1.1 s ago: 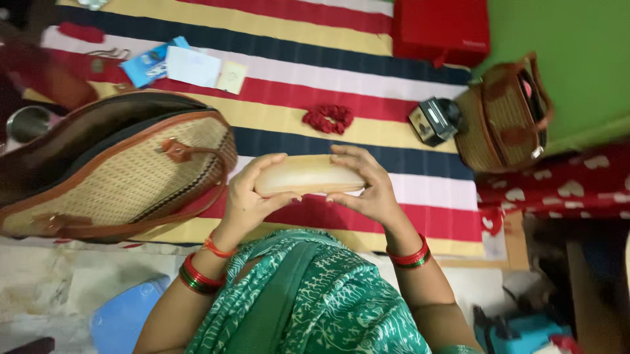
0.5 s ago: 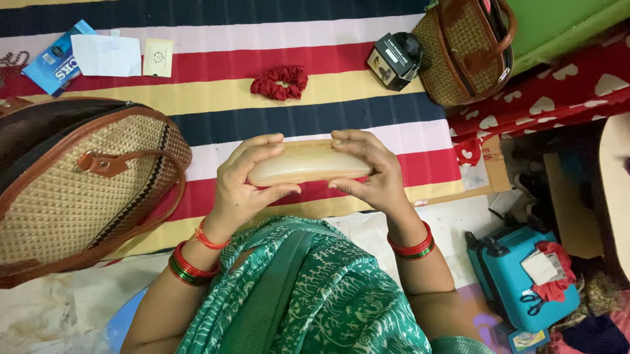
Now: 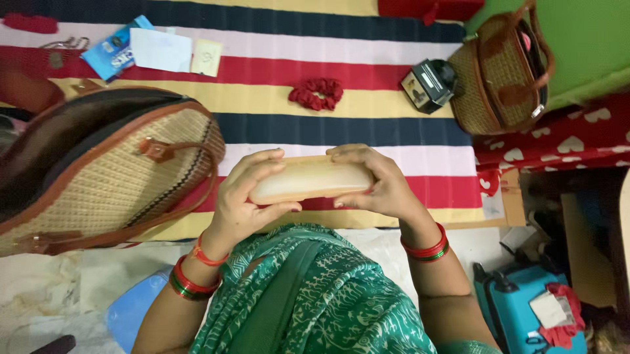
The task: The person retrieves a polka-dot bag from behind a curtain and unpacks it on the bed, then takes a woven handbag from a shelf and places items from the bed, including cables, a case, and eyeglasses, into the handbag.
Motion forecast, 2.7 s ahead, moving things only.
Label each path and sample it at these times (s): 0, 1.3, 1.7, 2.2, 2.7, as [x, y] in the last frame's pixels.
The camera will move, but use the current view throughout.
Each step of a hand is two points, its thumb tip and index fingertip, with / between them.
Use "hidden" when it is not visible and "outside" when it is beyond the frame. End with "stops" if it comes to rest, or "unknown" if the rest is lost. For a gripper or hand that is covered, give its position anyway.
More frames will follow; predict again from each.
beige eyeglass case: [311, 180] [210, 153] [206, 163] [225, 153] hidden
large woven handbag with brown trim: [103, 169] [144, 177] [151, 183] [164, 173] [164, 183]
left hand: [301, 209]/[282, 161] [235, 253]/[248, 224] [242, 255]/[256, 228] [248, 248]/[262, 218] [243, 252]/[257, 225]
right hand: [334, 205]/[335, 158] [235, 166]/[214, 129] [228, 167]/[206, 150] [238, 148]/[227, 142] [259, 175]/[260, 173]

